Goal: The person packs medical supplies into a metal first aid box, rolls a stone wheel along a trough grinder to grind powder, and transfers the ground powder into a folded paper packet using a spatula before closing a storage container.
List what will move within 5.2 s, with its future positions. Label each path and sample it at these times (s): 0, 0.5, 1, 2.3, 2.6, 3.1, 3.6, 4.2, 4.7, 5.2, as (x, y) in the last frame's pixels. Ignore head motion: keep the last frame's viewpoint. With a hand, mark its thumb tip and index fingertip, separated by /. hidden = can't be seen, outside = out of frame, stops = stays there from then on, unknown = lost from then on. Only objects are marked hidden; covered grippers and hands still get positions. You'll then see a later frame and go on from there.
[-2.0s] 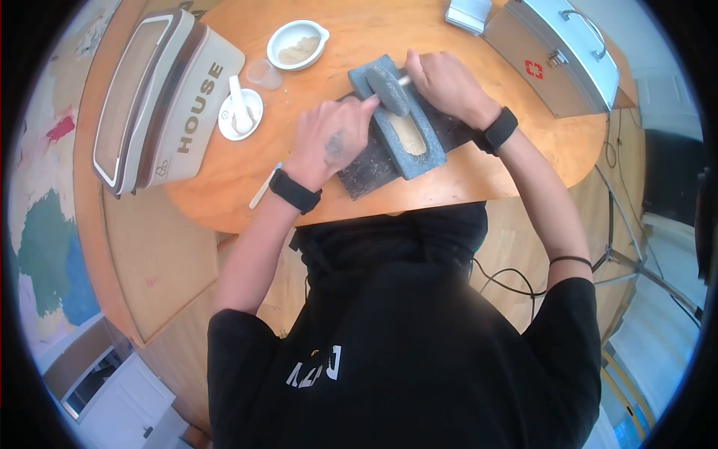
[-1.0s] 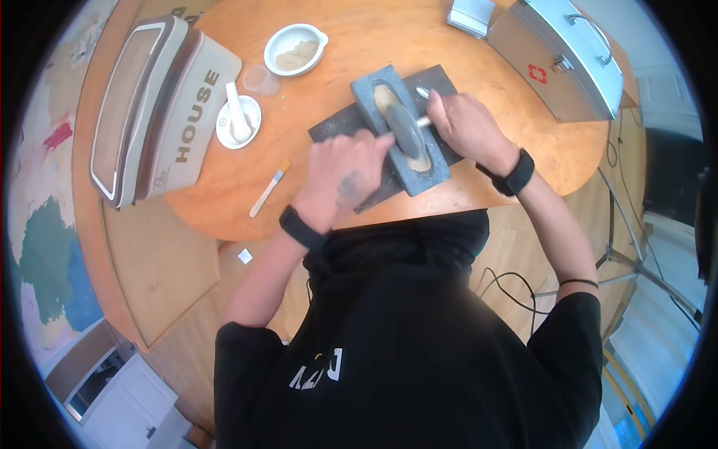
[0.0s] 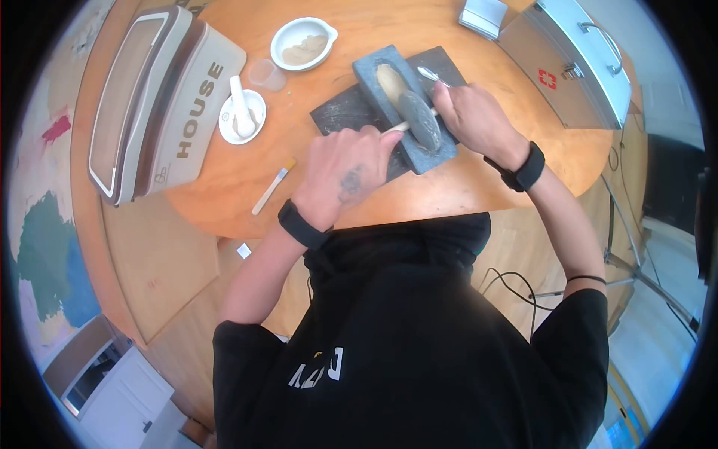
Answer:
stone grinding wheel with wooden axle: (420, 120) (426, 121) (421, 121) (412, 106) (421, 123) (407, 96) (415, 106) (410, 97) (408, 91) (415, 102)
left hand: (393, 134)/(368, 155) (403, 129)/(371, 153) (401, 130)/(371, 152) (397, 118)/(369, 140) (404, 133)/(377, 156) (390, 109)/(366, 132) (399, 119)/(369, 141) (395, 110)/(369, 134) (390, 103)/(366, 133) (396, 112)/(369, 137)
right hand: (433, 88)/(446, 112) (441, 89)/(457, 118) (436, 81)/(452, 110) (437, 73)/(449, 104) (443, 87)/(457, 119) (430, 66)/(445, 95) (434, 74)/(450, 102) (430, 67)/(446, 95) (424, 60)/(442, 86) (434, 71)/(452, 101)

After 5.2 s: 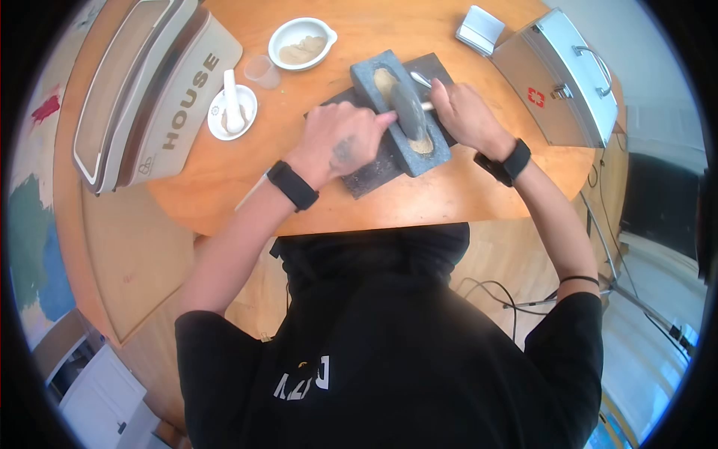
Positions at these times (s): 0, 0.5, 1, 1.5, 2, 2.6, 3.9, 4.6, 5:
stone grinding wheel with wooden axle: (408, 111) (415, 114) (316, 131) (347, 142) (339, 149) (330, 135) (314, 142) stops
slim metal spatula: (424, 81) (424, 81) (438, 90) (447, 97) (441, 92) (456, 86) (470, 97) (430, 93) (437, 90)
left hand: (391, 119)/(361, 142) (396, 124)/(366, 144) (290, 130)/(309, 146) (329, 148)/(329, 158) (324, 158)/(327, 156) (318, 150)/(321, 129) (288, 163)/(286, 149) (300, 186)/(296, 184) (299, 188)/(296, 185)
right hand: (430, 82)/(444, 113) (437, 80)/(446, 111) (441, 85)/(441, 101) (466, 120)/(474, 114) (465, 109)/(470, 109) (476, 92)/(482, 95) (471, 101)/(471, 92) (422, 93)/(420, 87) (440, 92)/(438, 83)

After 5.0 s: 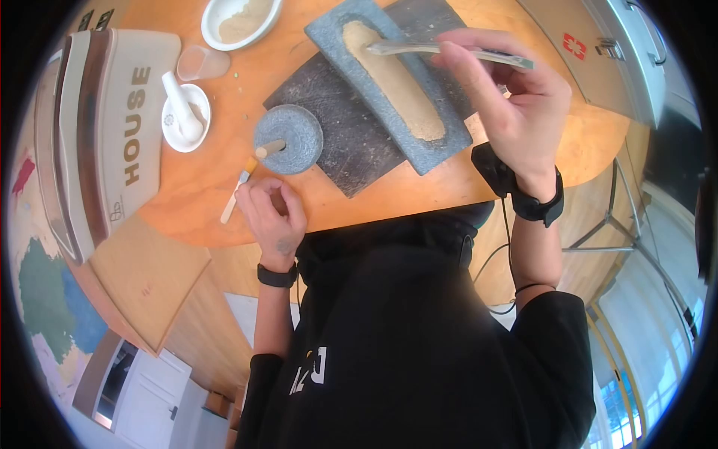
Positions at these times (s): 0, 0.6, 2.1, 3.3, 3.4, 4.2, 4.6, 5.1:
slim metal spatula: (449, 49) (500, 54) (457, 74) (424, 78) (415, 70) (432, 139) (444, 167) (447, 191)
left hand: (283, 187)/(278, 186) (283, 188)/(277, 187) (313, 200)/(299, 210) (311, 195)/(304, 205) unknown
right hand: (453, 52)/(448, 37) (494, 62)/(489, 49) (467, 86)/(457, 66) (441, 93)/(431, 86) (441, 76)/(425, 67) (450, 145)/(442, 138) (464, 183)/(455, 178) (464, 205)/(454, 199)

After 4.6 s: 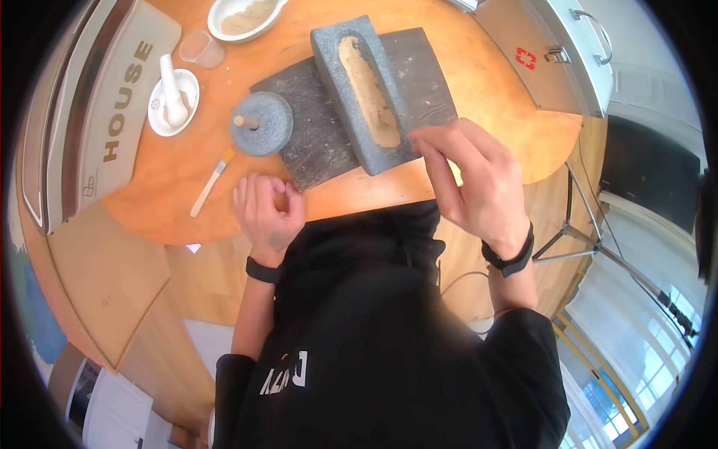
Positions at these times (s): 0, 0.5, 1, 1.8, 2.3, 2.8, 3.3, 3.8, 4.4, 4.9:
slim metal spatula: (413, 135) (416, 159) (386, 122) (368, 83) (429, 111) (470, 161) (493, 167) (486, 160) (473, 159) (466, 167)
left hand: (285, 184)/(280, 190) (285, 187)/(279, 192) (284, 183)/(277, 190) (287, 186)/(278, 184) (277, 190)/(264, 190) outside outside outside outside outside
right hand: (430, 150)/(423, 142) (431, 175)/(423, 161) (411, 143)/(395, 123) (397, 111)/(378, 84) (456, 122)/(449, 111) (474, 165)/(465, 156) (498, 167)/(488, 157) (491, 160)/(479, 153) (483, 158)/(467, 154) (478, 167)/(462, 158)

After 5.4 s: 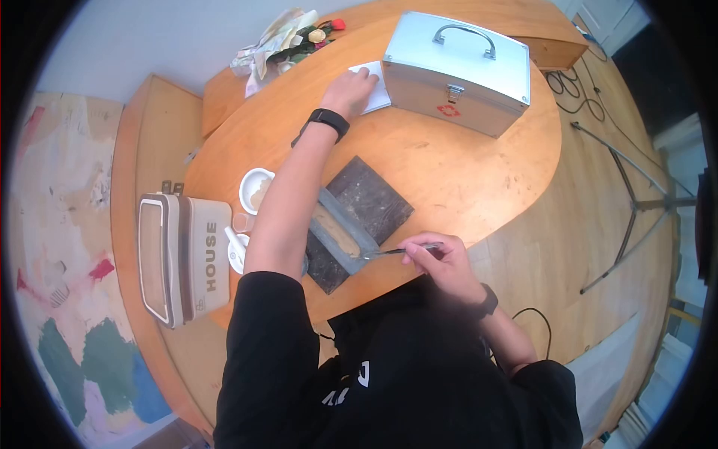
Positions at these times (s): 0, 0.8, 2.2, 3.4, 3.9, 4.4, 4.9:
slim metal spatula: (403, 250) (404, 144) (379, 117) hidden (386, 200) (351, 253) (351, 302)
white paper sheet: (372, 84) (374, 84) (370, 86) (369, 93) (337, 197) (318, 276) (339, 326)
left hand: (363, 99)/(371, 82) (361, 92)/(369, 77) (364, 103)/(372, 99) (351, 86)/(345, 91) (346, 234)/(344, 235) (335, 310)/(318, 302) (352, 343)/(317, 324)
right hand: (410, 247)/(399, 247) (396, 120)/(398, 144) (380, 129)/(381, 130) (398, 144)/(396, 143) (364, 209)/(380, 222) (333, 271)/(350, 268) (331, 320)/(346, 313)

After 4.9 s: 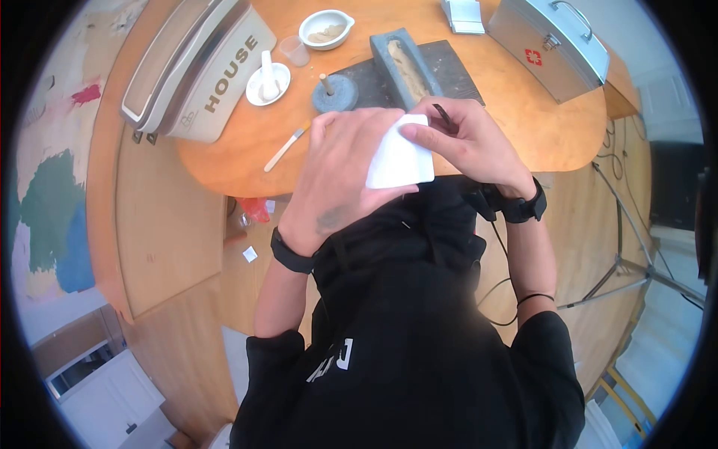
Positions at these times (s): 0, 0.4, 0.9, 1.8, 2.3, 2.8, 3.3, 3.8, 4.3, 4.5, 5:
slim metal spatula: (444, 117) (426, 95) (437, 78) hidden hidden (439, 29) (418, 16) (408, 19) (408, 24) (407, 19) (434, 5)
white paper sheet: (401, 154) (388, 118) (408, 102) (390, 82) (397, 87) (356, 76) (358, 31) (367, 22) (371, 8) (369, 18) (371, 15)
left hand: (406, 185)/(403, 115) (398, 143)/(381, 85) (411, 118)/(406, 74) (398, 98)/(395, 65) (396, 109)/(398, 68) (375, 109)/(347, 59) (376, 48)/(356, 22) (366, 35)/(375, 7) (356, 20)/outside (353, 30)/(352, 9) (364, 38)/(355, 6)
right hand: (408, 131)/(420, 138) (395, 122)/(401, 116) (402, 101)/(402, 91) (408, 74)/(432, 85) (403, 74)/(431, 82) (416, 40)/(422, 59) outside/(420, 13) (406, 4)/(408, 16) (406, 16)/(422, 21) (404, 17)/(424, 22) outside

